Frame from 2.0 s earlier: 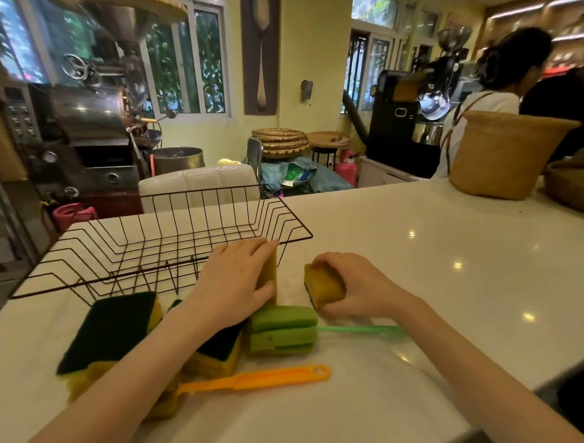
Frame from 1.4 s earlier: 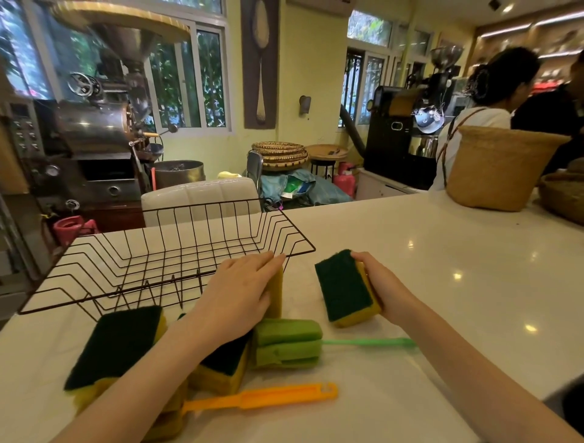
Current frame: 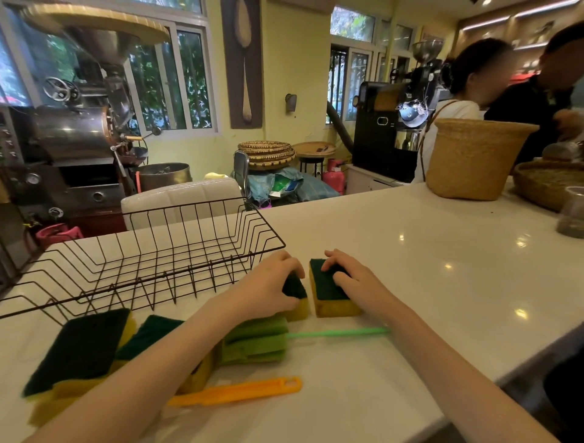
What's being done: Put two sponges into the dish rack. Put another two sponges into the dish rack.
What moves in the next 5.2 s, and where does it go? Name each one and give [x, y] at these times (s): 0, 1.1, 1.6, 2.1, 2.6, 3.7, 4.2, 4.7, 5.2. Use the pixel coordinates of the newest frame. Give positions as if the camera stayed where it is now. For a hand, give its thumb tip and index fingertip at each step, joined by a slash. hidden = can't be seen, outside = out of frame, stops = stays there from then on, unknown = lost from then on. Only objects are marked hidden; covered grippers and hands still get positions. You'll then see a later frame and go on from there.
yellow sponge with green scouring pad: [334, 288] [324, 224] [238, 194] [220, 220] [223, 234] stops
yellow sponge with green scouring pad: [291, 296] [276, 219] [196, 218] [189, 244] [192, 243] [186, 244] stops
yellow sponge with dark green scouring pad: [80, 353] [80, 353] [80, 353] [80, 353] [80, 353] [80, 353] [90, 353] [90, 354] [64, 357]
yellow sponge with green scouring pad: [160, 347] [160, 347] [160, 347] [160, 347] [160, 347] [160, 347] [175, 352] [184, 351] [177, 340]
left hand: [304, 300]/[309, 275] [286, 228]/[288, 204] [206, 224]/[207, 204] [196, 249]/[199, 233] [200, 250]/[201, 233] [151, 274]/[163, 234] [93, 356]/[104, 330] [79, 381]/[104, 334] [45, 389]/[76, 335]
right hand: [333, 275]/[320, 271] [321, 241]/[308, 208] [243, 213]/[231, 180] [225, 236]/[209, 211] [224, 248]/[210, 227] [148, 280]/[140, 220] [159, 388]/[119, 346] [203, 368]/[135, 349] [178, 362]/[127, 325]

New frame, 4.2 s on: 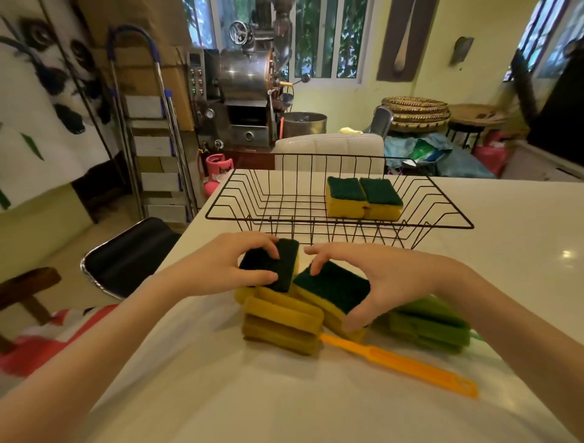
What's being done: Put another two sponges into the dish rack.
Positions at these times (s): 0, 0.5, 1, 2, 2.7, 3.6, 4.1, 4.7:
yellow sponge with dark green scouring pad: [268, 269] [268, 269] [255, 265] [279, 172] [274, 198] [276, 193] stops
yellow sponge with green scouring pad: [332, 295] [334, 297] [334, 285] [323, 156] [305, 187] [311, 197] stops
left hand: [278, 273]/[288, 255] [264, 289]/[287, 258] [246, 285]/[269, 251] [276, 188]/[286, 156] [274, 205]/[282, 184] [275, 204]/[283, 186] [282, 202]/[286, 187] [391, 175]/[398, 140]
right hand: [337, 327]/[303, 274] [368, 324]/[309, 281] [351, 309]/[312, 258] [328, 167]/[329, 124] [305, 190]/[304, 161] [307, 202]/[300, 176] [301, 203]/[298, 178] [359, 181]/[358, 129]

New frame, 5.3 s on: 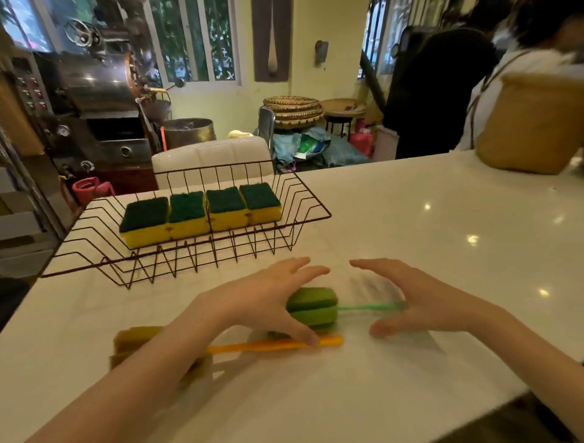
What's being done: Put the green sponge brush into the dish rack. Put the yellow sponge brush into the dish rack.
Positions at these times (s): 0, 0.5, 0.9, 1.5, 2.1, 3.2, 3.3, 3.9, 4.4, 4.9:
green sponge brush: [327, 309] [324, 307] [300, 271] [208, 201] [176, 236] [166, 236] stops
yellow sponge brush with orange handle: [203, 352] [203, 352] [203, 352] [203, 352] [203, 352] [203, 352] [203, 352] [203, 352] [204, 340] [207, 255]
left hand: [325, 339]/[339, 263] [319, 330]/[334, 281] [294, 284]/[307, 242] [191, 210]/[201, 168] [158, 238]/[164, 215] [164, 224]/[161, 199] [172, 221]/[174, 191] [181, 401]/[193, 289] [186, 378]/[195, 313] [184, 275]/[195, 222]
right hand: [368, 335]/[348, 261] [375, 315]/[369, 308] [348, 279]/[346, 276] [249, 197]/[244, 192] [223, 216]/[215, 227] [203, 211]/[196, 210] [201, 210]/[188, 198] [237, 366]/[213, 298] [239, 338]/[235, 337] [222, 255]/[222, 255]

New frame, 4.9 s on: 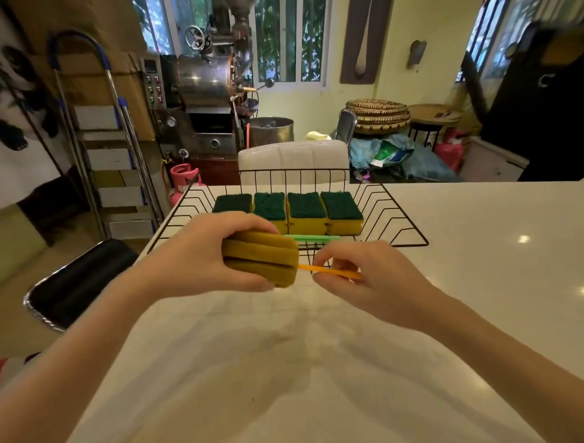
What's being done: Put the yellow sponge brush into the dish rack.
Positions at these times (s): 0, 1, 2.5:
yellow sponge brush with orange handle: [288, 264] [349, 110] [330, 251]
left hand: [274, 290]/[289, 234] [312, 122]/[282, 64] [275, 247]/[285, 243]
right hand: [309, 272]/[307, 270] [339, 134]/[335, 122] [331, 250]/[323, 231]

